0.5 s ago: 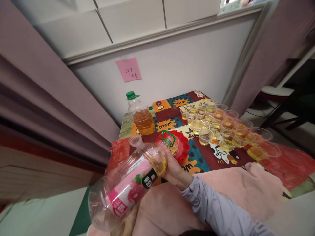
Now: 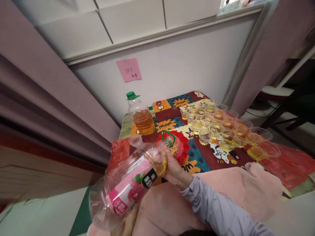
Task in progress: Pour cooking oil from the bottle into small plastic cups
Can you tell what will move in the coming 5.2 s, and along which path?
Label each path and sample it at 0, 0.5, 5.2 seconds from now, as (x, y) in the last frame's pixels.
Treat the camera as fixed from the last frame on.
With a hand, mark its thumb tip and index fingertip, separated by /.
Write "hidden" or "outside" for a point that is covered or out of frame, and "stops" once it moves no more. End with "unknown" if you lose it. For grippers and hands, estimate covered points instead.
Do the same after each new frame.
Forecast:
clear oil bottle with pink label: (129, 184) (134, 180) (138, 189)
right hand: (162, 143)/(149, 153) (160, 146)/(154, 151) (138, 145)/(138, 146)

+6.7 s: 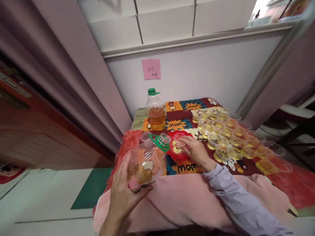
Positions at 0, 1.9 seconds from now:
left hand: (150, 182)/(127, 156) (120, 177)/(131, 163)

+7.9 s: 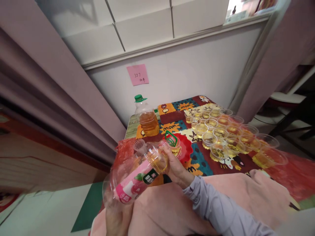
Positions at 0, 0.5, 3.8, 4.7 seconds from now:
clear oil bottle with pink label: (137, 176) (141, 171) (144, 181) (144, 184)
small clear plastic cup: hidden hidden (131, 151) (140, 147)
left hand: (110, 184)/(119, 175) (147, 193)/(116, 161) (153, 202)/(124, 172) (152, 210)/(122, 176)
right hand: (163, 144)/(157, 150) (145, 163)/(148, 156) unknown

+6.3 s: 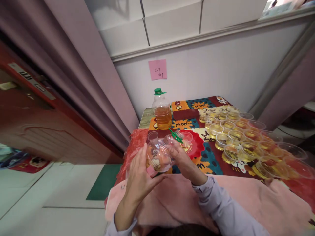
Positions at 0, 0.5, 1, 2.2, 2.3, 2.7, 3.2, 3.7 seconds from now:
clear oil bottle with pink label: (159, 155) (150, 163) (145, 159) (148, 155) stops
left hand: (165, 173)/(145, 144) (130, 165)/(137, 160) (130, 167)/(139, 153) (132, 162)/(136, 155) (133, 162)/(135, 154) (129, 161)/(133, 154) (129, 160)/(135, 153) (131, 158)/(135, 151)
right hand: (167, 147)/(165, 139) (171, 143)/(167, 138) (171, 137)/(167, 138) (175, 136)/(169, 138) (175, 136)/(169, 138) stops

